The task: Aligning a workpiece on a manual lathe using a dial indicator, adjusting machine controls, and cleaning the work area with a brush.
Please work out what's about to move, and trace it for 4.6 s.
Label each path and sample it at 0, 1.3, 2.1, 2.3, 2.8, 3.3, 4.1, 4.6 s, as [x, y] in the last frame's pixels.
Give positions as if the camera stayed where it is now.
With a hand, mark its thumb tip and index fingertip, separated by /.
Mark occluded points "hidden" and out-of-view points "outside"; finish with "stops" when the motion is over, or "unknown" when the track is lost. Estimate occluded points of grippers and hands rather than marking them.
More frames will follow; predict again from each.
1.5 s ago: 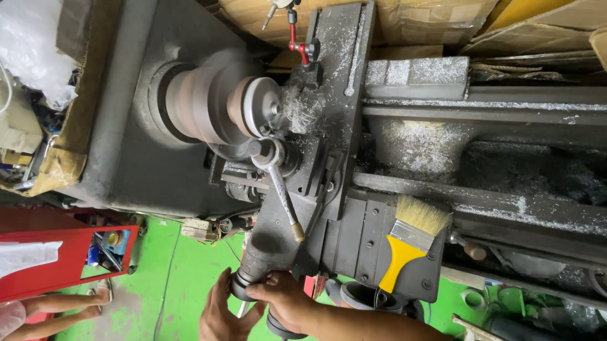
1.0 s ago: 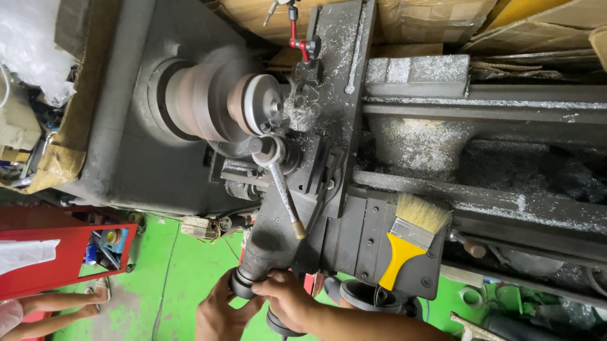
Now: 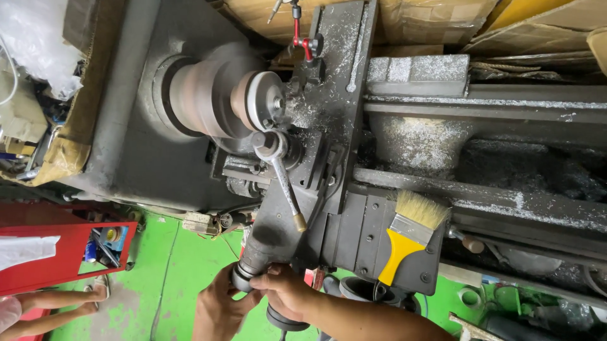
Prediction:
left hand: [261, 294]/[243, 268] [263, 283]/[234, 269] [263, 283]/[227, 267] [260, 289]/[229, 265] [265, 291]/[231, 265] [261, 293]/[241, 266] [261, 293]/[242, 267] [258, 286]/[232, 268]

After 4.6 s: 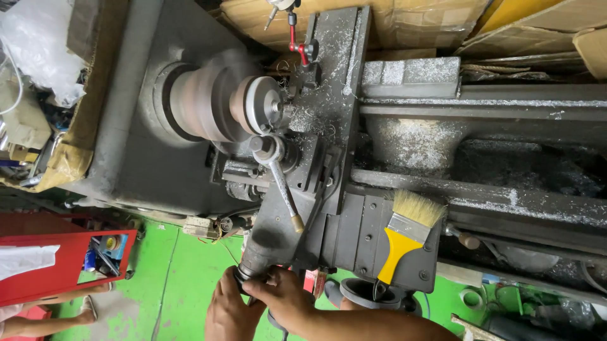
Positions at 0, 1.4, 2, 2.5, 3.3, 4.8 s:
left hand: [259, 287]/[233, 270] [264, 294]/[247, 284] [260, 291]/[233, 264] [267, 293]/[230, 269] [264, 298]/[241, 271] [245, 300]/[248, 285]

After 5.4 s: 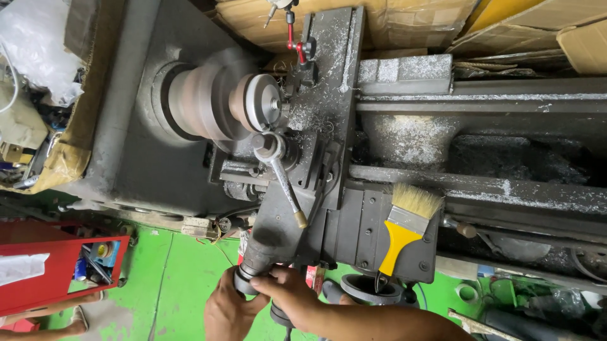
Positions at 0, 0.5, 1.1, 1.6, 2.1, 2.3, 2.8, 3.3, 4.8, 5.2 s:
left hand: [265, 289]/[239, 270] [265, 296]/[250, 271] [263, 293]/[243, 267] [269, 297]/[231, 269] [262, 293]/[244, 271] [266, 300]/[249, 275] [265, 293]/[239, 276] [267, 297]/[243, 277] [259, 295]/[252, 277] [268, 299]/[234, 269]
right hand: [254, 281]/[253, 281] [250, 285]/[243, 276] [258, 285]/[250, 276] [247, 283]/[240, 275] [259, 285]/[245, 273] [251, 287]/[239, 277] [253, 282]/[250, 277] [249, 285]/[243, 274] [257, 287]/[248, 280] [246, 285]/[238, 277]

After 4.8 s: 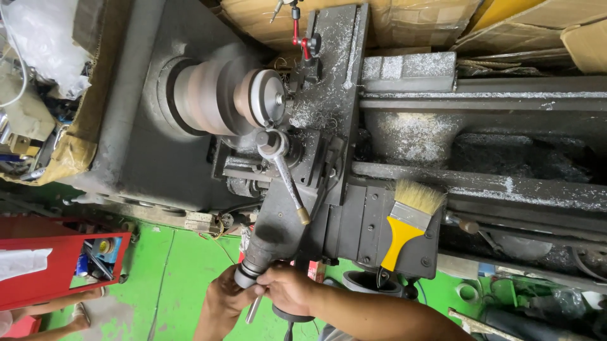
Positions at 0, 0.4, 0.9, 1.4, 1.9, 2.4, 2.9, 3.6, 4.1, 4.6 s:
left hand: [261, 289]/[254, 271] [270, 293]/[236, 263] [263, 294]/[251, 274] [269, 284]/[238, 270] [267, 293]/[256, 277] [263, 282]/[231, 265] [265, 294]/[249, 268] [264, 292]/[253, 271] [269, 288]/[239, 268] [270, 298]/[254, 278]

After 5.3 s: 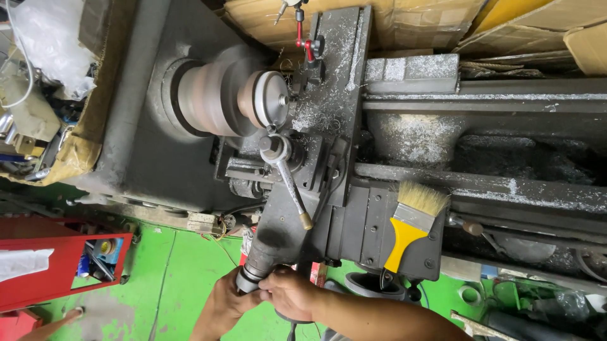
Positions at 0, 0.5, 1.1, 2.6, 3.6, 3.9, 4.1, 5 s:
left hand: [268, 295]/[255, 284] [267, 289]/[231, 269] [265, 294]/[240, 270] [268, 302]/[258, 283] [267, 296]/[242, 270] [266, 292]/[238, 268] [267, 296]/[251, 277] [266, 299]/[255, 279]

